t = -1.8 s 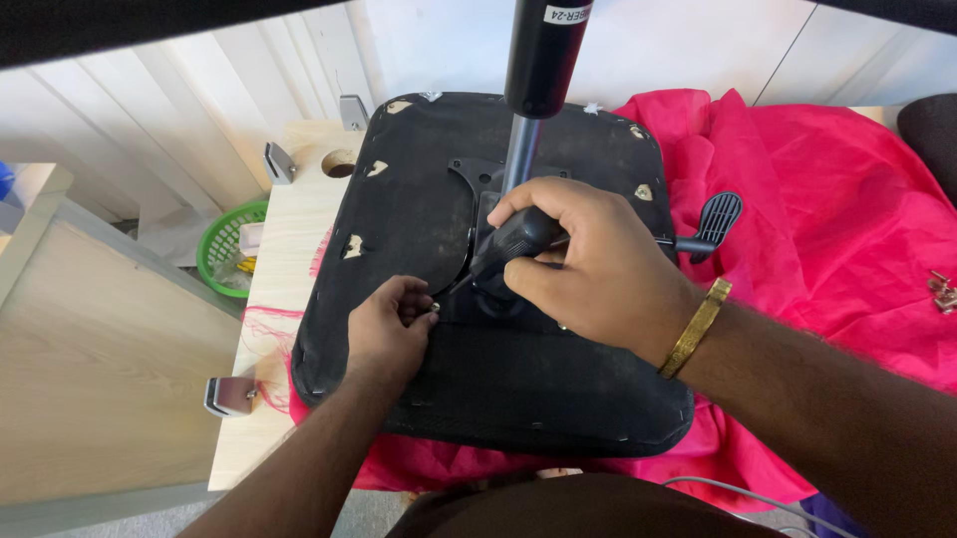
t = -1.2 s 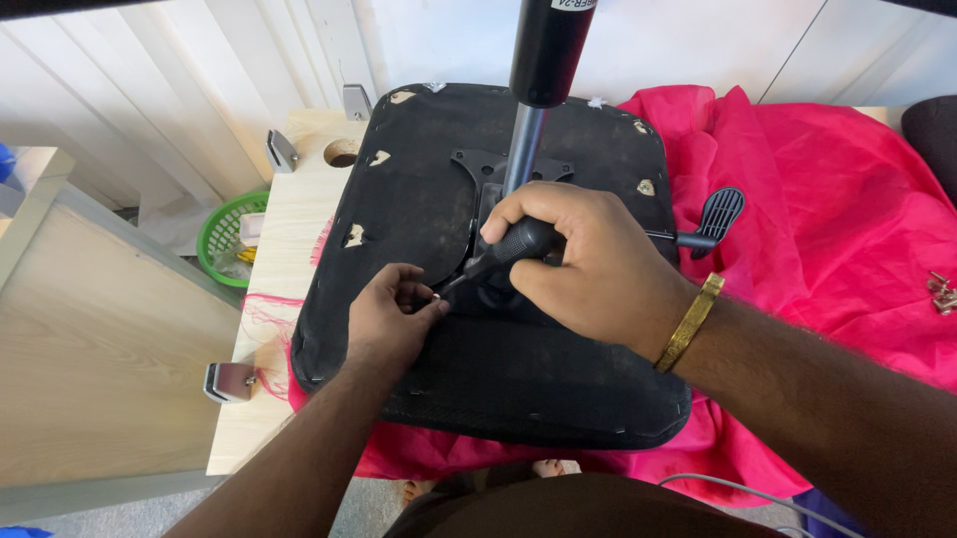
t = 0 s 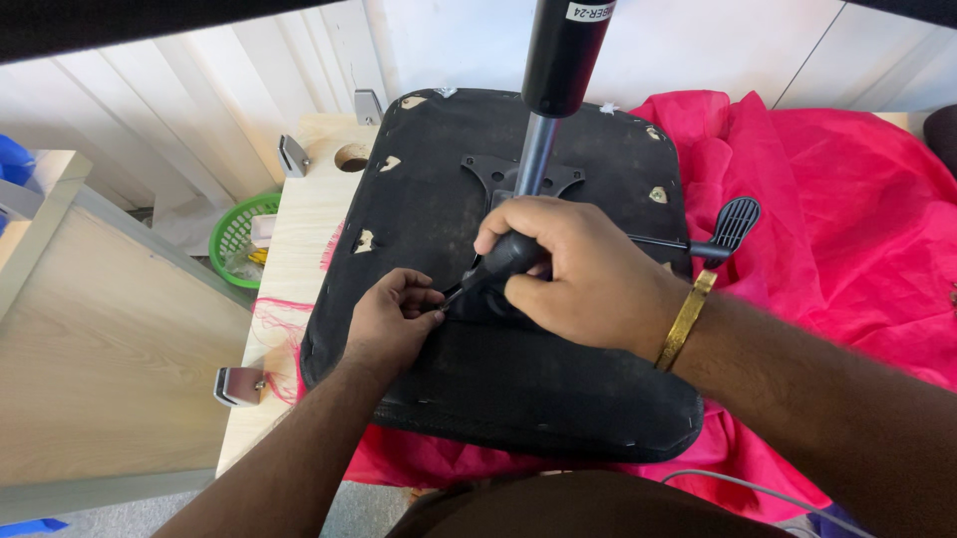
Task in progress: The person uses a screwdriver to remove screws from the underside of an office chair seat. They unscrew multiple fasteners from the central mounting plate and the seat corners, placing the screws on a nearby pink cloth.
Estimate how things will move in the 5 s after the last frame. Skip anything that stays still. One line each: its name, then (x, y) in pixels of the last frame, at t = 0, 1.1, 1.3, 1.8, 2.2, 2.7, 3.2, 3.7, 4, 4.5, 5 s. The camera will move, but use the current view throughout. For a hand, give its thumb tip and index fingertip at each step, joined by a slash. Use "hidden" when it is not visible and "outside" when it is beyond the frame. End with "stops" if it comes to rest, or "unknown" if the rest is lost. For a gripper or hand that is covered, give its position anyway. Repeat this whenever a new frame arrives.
black-handled screwdriver: (499, 265) (459, 237) (453, 234) (459, 246) (477, 240) (475, 245) (464, 253) (458, 245) (460, 243) (466, 247) (461, 261)
right hand: (522, 282)/(490, 253) (476, 214)/(440, 202) (463, 212)/(446, 201) (454, 245)/(448, 224) (467, 228)/(457, 201) (476, 223)/(483, 219) (466, 253)/(438, 230) (455, 238)/(456, 225) (447, 239)/(458, 224) (459, 239)/(463, 224) (457, 256)/(469, 230)

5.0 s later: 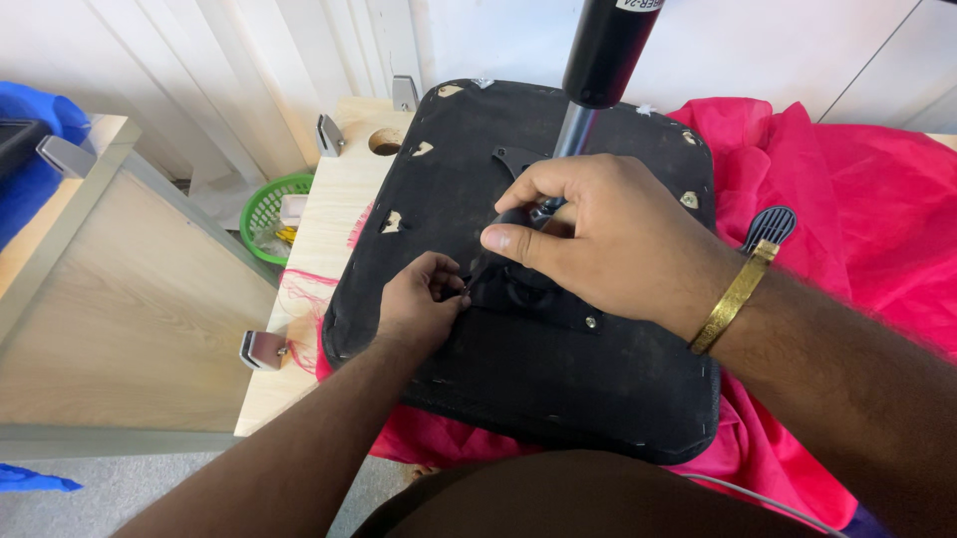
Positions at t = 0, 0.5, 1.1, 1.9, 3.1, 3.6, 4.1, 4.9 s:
black-handled screwdriver: (498, 248) (488, 258) (510, 248) (528, 248) (487, 218) (503, 214) (501, 218) (512, 226)
left hand: (467, 300)/(459, 275) (469, 304)/(463, 278) (467, 299)/(459, 278) (465, 302)/(457, 279) (456, 258)/(460, 212) (506, 251)/(501, 232) (496, 260)/(496, 241) (481, 272)/(498, 248)
right hand: (496, 242)/(508, 218) (485, 244)/(493, 224) (513, 235)/(516, 223) (551, 234)/(554, 222) (499, 186)/(482, 166) (502, 182)/(533, 182) (516, 210)/(499, 174) (499, 236)/(525, 194)

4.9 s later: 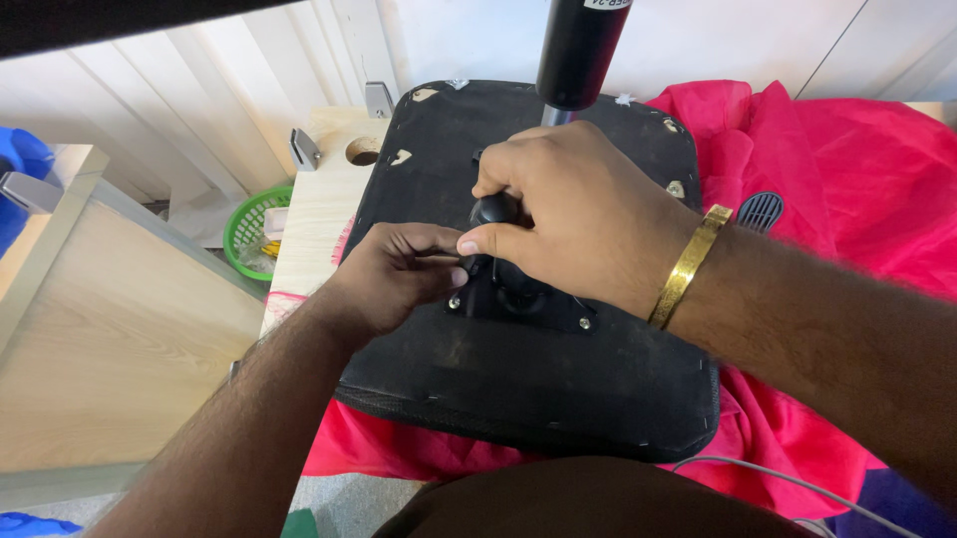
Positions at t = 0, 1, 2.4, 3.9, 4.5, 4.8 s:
black-handled screwdriver: (487, 233) (503, 230) (473, 242) (497, 265) (482, 272) (489, 274)
left hand: (461, 281)/(477, 255) (427, 251)/(442, 229) (486, 275)/(487, 254) (450, 329)/(453, 315) stops
right hand: (472, 247)/(496, 202) (507, 218)/(501, 192) (457, 238)/(496, 223) (516, 280)/(516, 248) (507, 263)/(525, 249) (511, 278)/(528, 261)

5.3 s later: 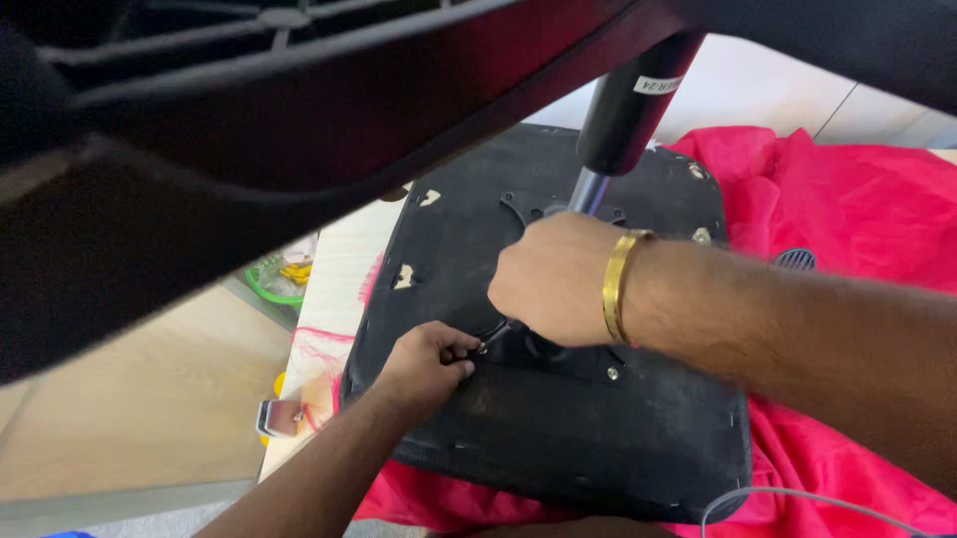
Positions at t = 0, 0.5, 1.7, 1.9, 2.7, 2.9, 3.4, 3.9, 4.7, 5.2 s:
black-handled screwdriver: (513, 320) hidden (491, 298) (494, 294) (507, 284) (518, 283) (539, 296) (551, 311) stops
left hand: (469, 371)/(475, 349) (497, 371)/(487, 337) (488, 344)/(487, 333) (485, 343)/(489, 336) (482, 345)/(486, 338) (481, 343)/(483, 336) (485, 352)/(479, 336) stops
right hand: (545, 308)/(557, 308) (508, 337)/(508, 329) (508, 311)/(470, 297) (517, 311)/(494, 275) (525, 295)/(507, 255) (524, 294)/(547, 263) (555, 303)/(544, 264) (579, 319)/(557, 277) (577, 315)/(552, 275) (571, 320)/(544, 278)

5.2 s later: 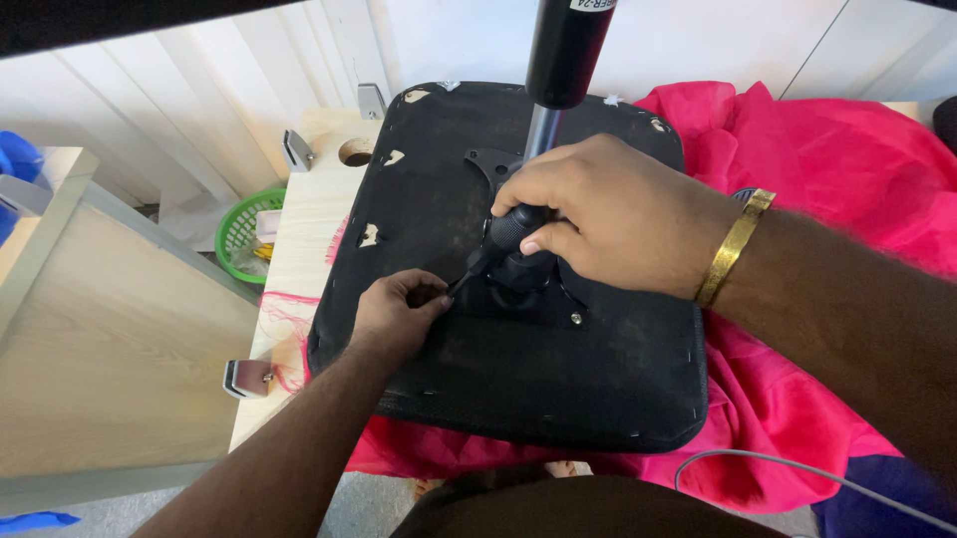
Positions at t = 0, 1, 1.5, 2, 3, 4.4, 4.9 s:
black-handled screwdriver: (501, 241) (440, 251) (450, 227) (448, 211) (457, 241) (447, 269) (450, 271)
right hand: (525, 249)/(497, 209) (450, 260)/(424, 228) (452, 230)/(437, 189) (439, 226)/(444, 183) (461, 260)/(490, 230) (444, 261)/(480, 237) (448, 257)/(482, 231)

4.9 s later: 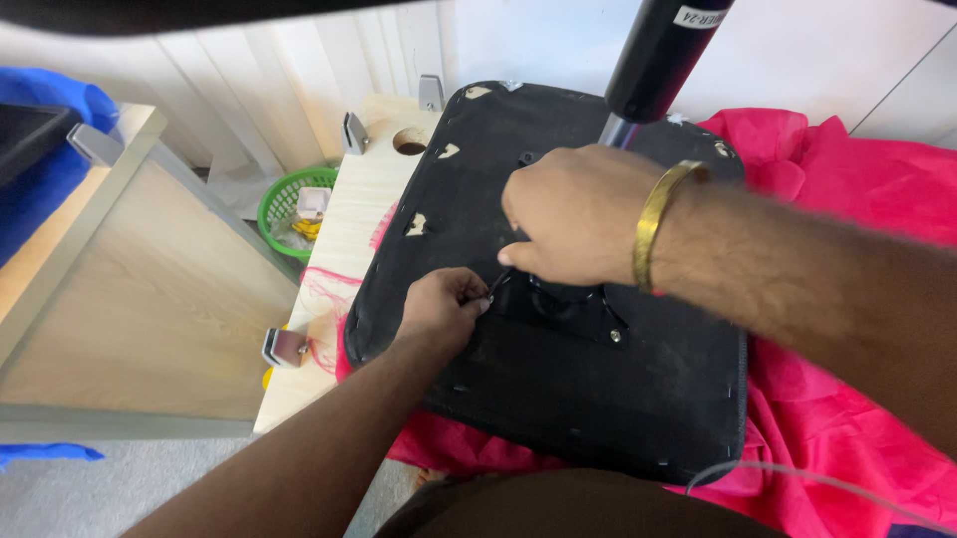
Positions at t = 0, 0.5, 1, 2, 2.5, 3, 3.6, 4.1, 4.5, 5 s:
black-handled screwdriver: (508, 271) (507, 270) (500, 276) (524, 266) (532, 266) (535, 264) (518, 281) (529, 266) (538, 261) (535, 244)
left hand: (484, 305)/(483, 295) (488, 318)/(484, 295) (487, 322)/(482, 299) (486, 310)/(484, 297) (484, 312)/(483, 299) (480, 320)/(485, 294) (487, 317)/(483, 288) (513, 291)/(509, 282) (510, 286)/(506, 280) (507, 283)/(506, 277)
right hand: (509, 257)/(546, 235) (521, 277)/(539, 251) (507, 254)/(548, 252) (538, 266)/(578, 248) (533, 258)/(571, 260) (557, 267)/(576, 250) (556, 275)/(570, 271) (544, 276)/(580, 263) (563, 283)/(547, 244) (536, 252)/(546, 232)

